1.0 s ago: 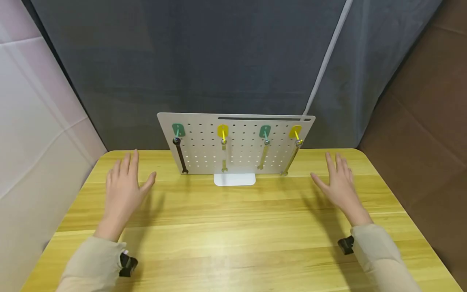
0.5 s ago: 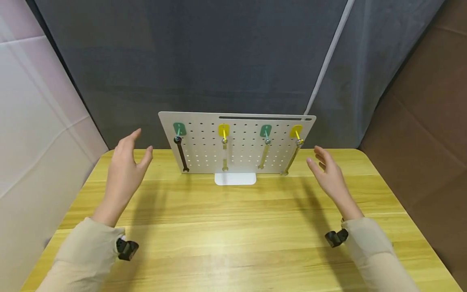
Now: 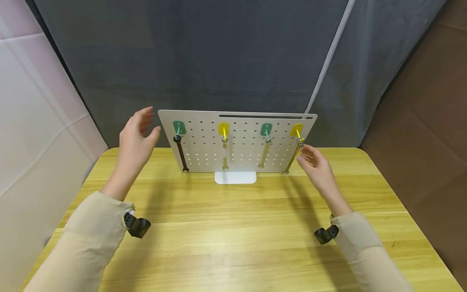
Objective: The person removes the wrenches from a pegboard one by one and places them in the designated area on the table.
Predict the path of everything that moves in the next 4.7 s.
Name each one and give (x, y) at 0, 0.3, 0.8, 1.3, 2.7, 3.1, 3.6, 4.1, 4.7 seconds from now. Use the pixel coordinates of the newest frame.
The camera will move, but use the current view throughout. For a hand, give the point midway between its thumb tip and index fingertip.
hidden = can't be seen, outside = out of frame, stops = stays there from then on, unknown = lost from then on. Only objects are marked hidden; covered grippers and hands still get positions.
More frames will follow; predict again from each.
large silver wrench: (294, 157) (294, 157) (294, 157) (298, 165) (305, 165) (313, 169) (317, 179) (316, 188) (314, 194)
left hand: (147, 118) (153, 114) (158, 112) stops
right hand: (291, 151) (288, 153) (285, 156) (287, 160) (293, 159) (301, 162) (304, 171) (303, 181) (303, 187)

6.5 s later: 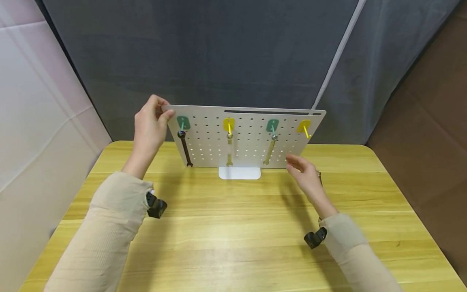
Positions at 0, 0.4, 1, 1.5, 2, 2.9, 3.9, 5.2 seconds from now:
small silver wrench: (271, 150) (271, 150) (270, 151) (270, 159) (272, 160) (275, 159) (311, 173) (332, 193)
right hand: (278, 160) (266, 157) (260, 156) (260, 157) (263, 156) (265, 155) (298, 169) (321, 190)

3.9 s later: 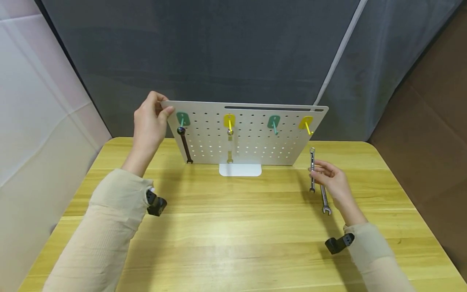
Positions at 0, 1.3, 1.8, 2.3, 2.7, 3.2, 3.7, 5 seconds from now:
small silver wrench: (312, 170) (333, 190) stops
right hand: (300, 166) (322, 187) (322, 189) (322, 189) (322, 190) (319, 181) (284, 165) (224, 154)

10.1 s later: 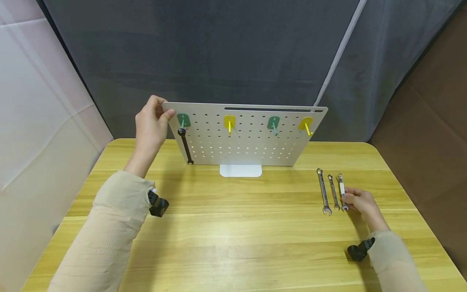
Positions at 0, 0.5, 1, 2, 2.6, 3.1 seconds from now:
right hand: (332, 192) (331, 193) (331, 194) (291, 169) (239, 159) (206, 149)

